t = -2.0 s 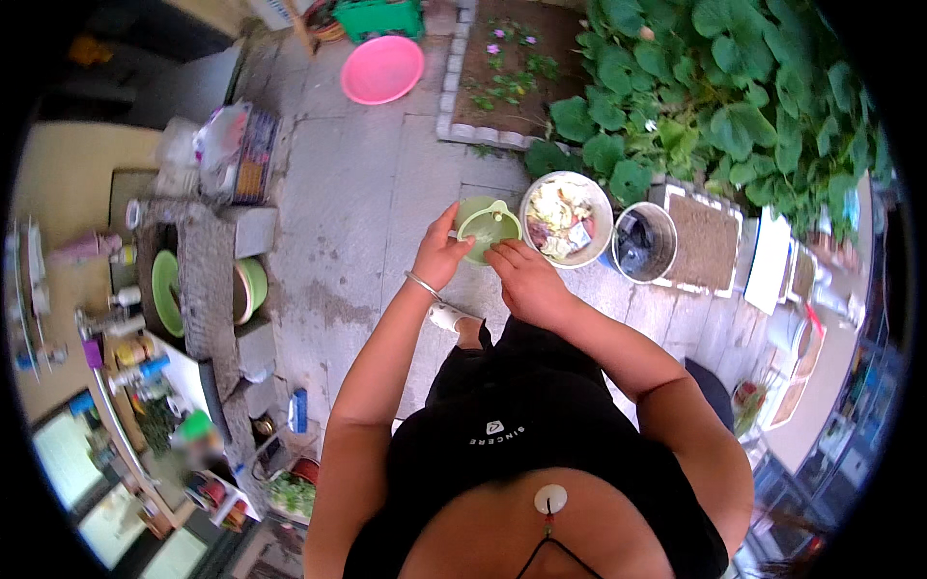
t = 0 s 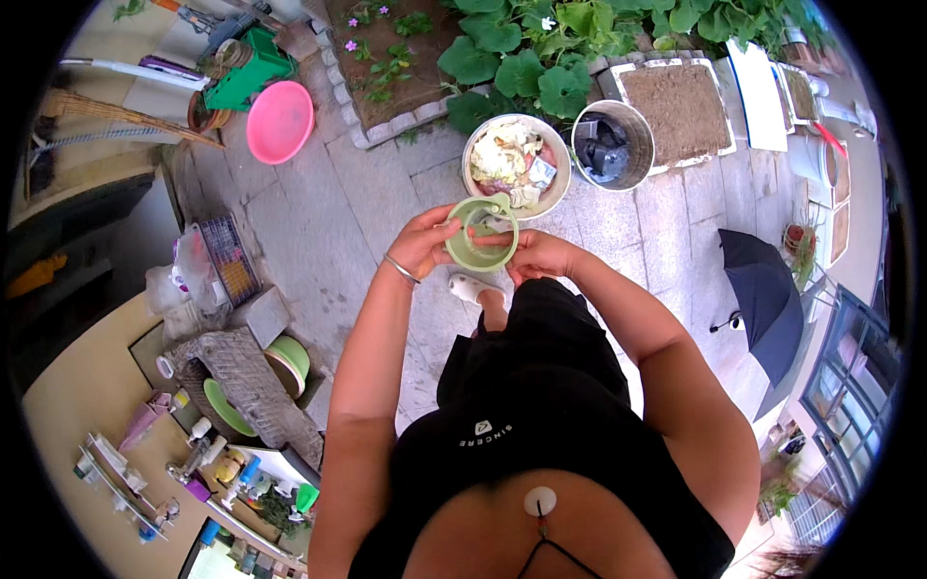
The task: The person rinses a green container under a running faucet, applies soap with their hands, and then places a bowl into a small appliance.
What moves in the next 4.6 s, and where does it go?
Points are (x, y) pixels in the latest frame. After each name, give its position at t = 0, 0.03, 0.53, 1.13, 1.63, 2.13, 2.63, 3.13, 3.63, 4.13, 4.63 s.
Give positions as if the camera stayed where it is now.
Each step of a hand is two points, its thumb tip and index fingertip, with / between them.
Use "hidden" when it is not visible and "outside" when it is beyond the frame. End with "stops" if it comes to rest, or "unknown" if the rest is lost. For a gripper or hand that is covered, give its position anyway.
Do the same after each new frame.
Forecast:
small green plastic strainer cup: (481, 234) (480, 231) (492, 188) (487, 176) (469, 188) (410, 212) (380, 381) (450, 537) (458, 569) (449, 558) (496, 560)
left hand: (455, 220)/(467, 210) (454, 217)/(466, 206) (466, 176)/(476, 157) (461, 168)/(470, 153) (442, 183)/(449, 162) (391, 222)/(385, 214) (379, 396)/(364, 380) (456, 525)/(439, 533) (456, 561)/(450, 563) (456, 555)/(452, 553) (501, 568)/(495, 556)
right hand: (518, 270)/(481, 245) (518, 264)/(485, 236) (527, 208)/(510, 177) (526, 207)/(505, 179) (527, 167)/(506, 169) (427, 181)/(419, 187) (350, 366)/(362, 359) (475, 549)/(428, 542) (476, 576)/outside (451, 571)/(429, 558) (473, 564)/(483, 555)

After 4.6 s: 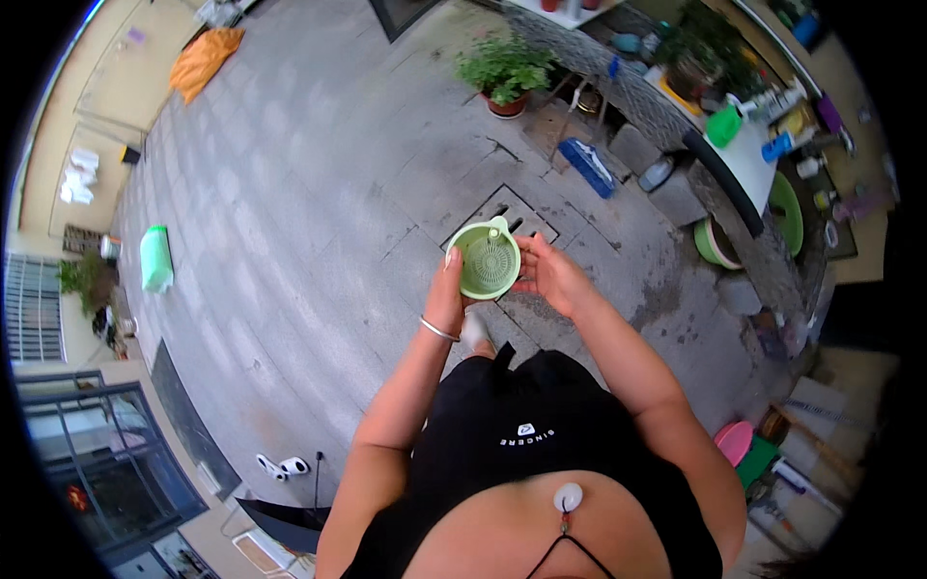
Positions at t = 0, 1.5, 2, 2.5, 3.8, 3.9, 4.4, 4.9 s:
small green plastic strainer cup: (482, 259) (345, 42) outside outside outside outside outside outside
left hand: (457, 248)/(477, 245) (332, 36)/(341, 46) outside outside outside outside outside outside
right hand: (538, 237)/(509, 244) (404, 21)/(417, 22) outside outside outside outside outside outside

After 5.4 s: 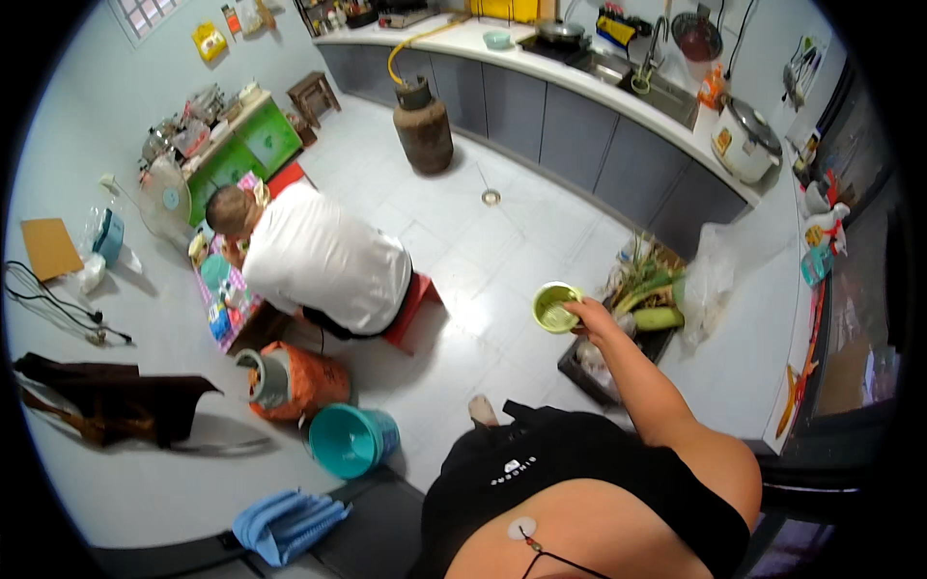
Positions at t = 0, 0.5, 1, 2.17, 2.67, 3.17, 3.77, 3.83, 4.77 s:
small green plastic strainer cup: (558, 307) (632, 247) (660, 162) (674, 82) (672, 74) (659, 86) (661, 91) stops
metal faucet lever: hidden hidden hidden (662, 75) (670, 60) stops
left hand: (429, 503)/(419, 508) (427, 270)/(418, 264) (427, 290)/(418, 295) (515, 183)/(509, 180) (561, 165)/(552, 177) (577, 67)/(576, 67) (647, 104)/(644, 117) (646, 103)/(642, 116) (656, 115)/(653, 111)
right hand: (569, 304)/(568, 304) (635, 264)/(632, 269) (663, 191)/(661, 196) (682, 87)/(684, 86) (680, 75)/(677, 71) (662, 107)/(661, 110) (659, 115)/(660, 120) (661, 117)/(662, 120) (668, 120)/(669, 119)

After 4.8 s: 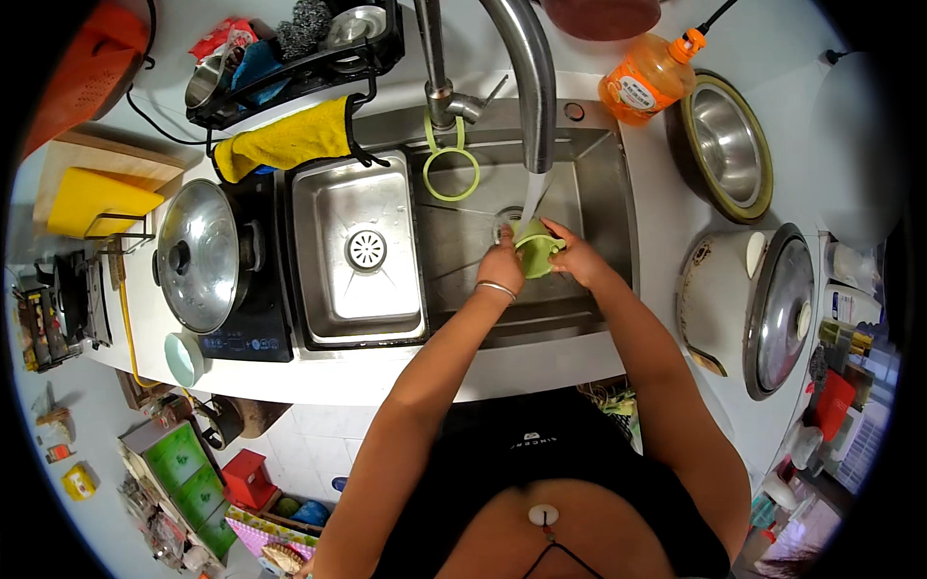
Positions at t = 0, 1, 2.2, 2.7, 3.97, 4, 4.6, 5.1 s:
small green plastic strainer cup: (533, 250) (454, 175) stops
left hand: (514, 254)/(498, 230) (447, 187)/(446, 187) (511, 205)/(527, 212) (506, 209)/(521, 214) (493, 298)/(476, 289) (493, 299)/(476, 289) (497, 302)/(483, 292) (482, 306)/(469, 296)
right hand: (548, 262)/(540, 226) (488, 146)/(476, 156) (519, 202)/(508, 204) (507, 218)/(495, 221) (684, 40)/(644, 52) (691, 34)/(650, 47) (678, 26)/(648, 28) (671, 36)/(618, 46)

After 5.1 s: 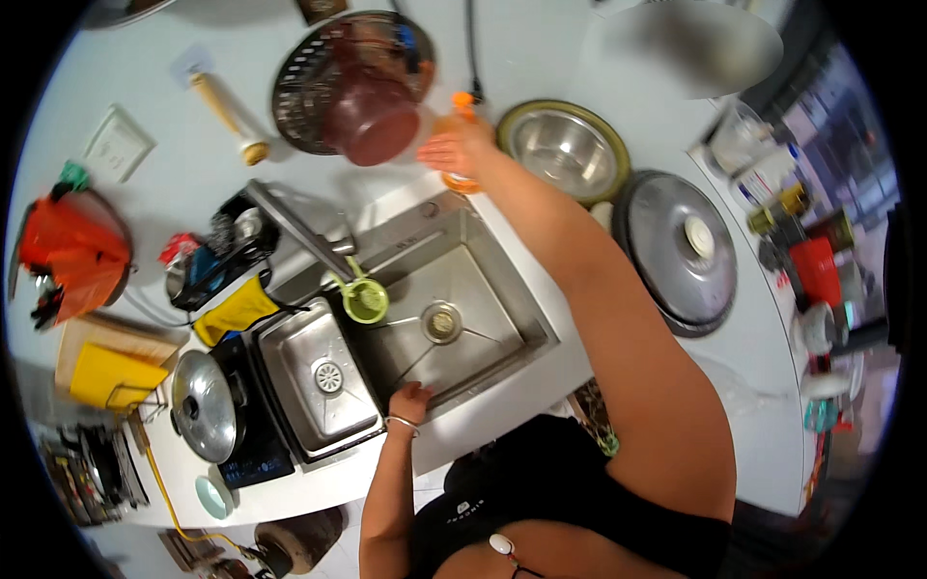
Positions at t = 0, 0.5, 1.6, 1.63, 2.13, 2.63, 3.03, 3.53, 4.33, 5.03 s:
left hand: (429, 388)/(421, 386) (441, 382)/(424, 375) (405, 330)/(429, 312) (395, 331)/(417, 313) (449, 324)/(395, 298) (406, 340)/(401, 337) (391, 332)/(384, 314) (404, 333)/(385, 318) (392, 340)/(396, 342) (402, 356)/(400, 346)
right hand: (455, 110)/(429, 144) (420, 175)/(406, 206) (404, 314)/(397, 299) (400, 319)/(391, 306) (411, 279)/(382, 284) (398, 286)/(399, 304) (379, 305)/(383, 326) (398, 313)/(396, 324) (399, 351)/(392, 353) (385, 326)/(370, 326)

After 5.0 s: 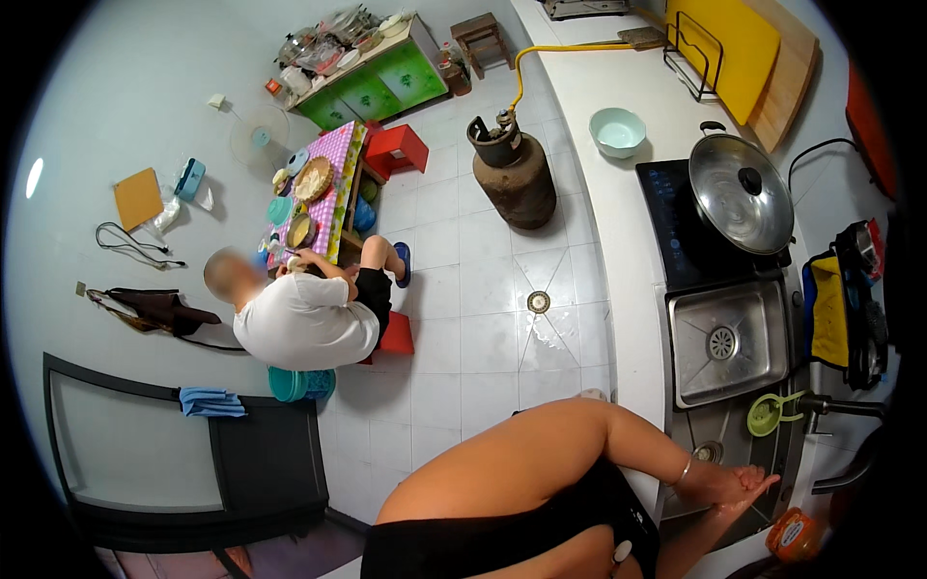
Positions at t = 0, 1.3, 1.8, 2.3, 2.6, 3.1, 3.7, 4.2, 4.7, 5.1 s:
left hand: (744, 486)/(750, 486) (745, 493)/(775, 483) (724, 472)/(759, 463) (764, 446)/(758, 466) (761, 453)/(757, 469) (745, 456)/(733, 452) (747, 441)/(740, 454) (746, 451)/(740, 464) (716, 466)/(708, 468) (721, 469)/(717, 465)
right hand: (765, 472)/(766, 444) (771, 479)/(765, 452) (768, 472)/(756, 446) (822, 445)/(829, 437) (801, 444)/(804, 444) (745, 478)/(738, 457) (758, 439)/(745, 434) (749, 463)/(744, 455) (811, 433)/(812, 434) (817, 445)/(820, 437)

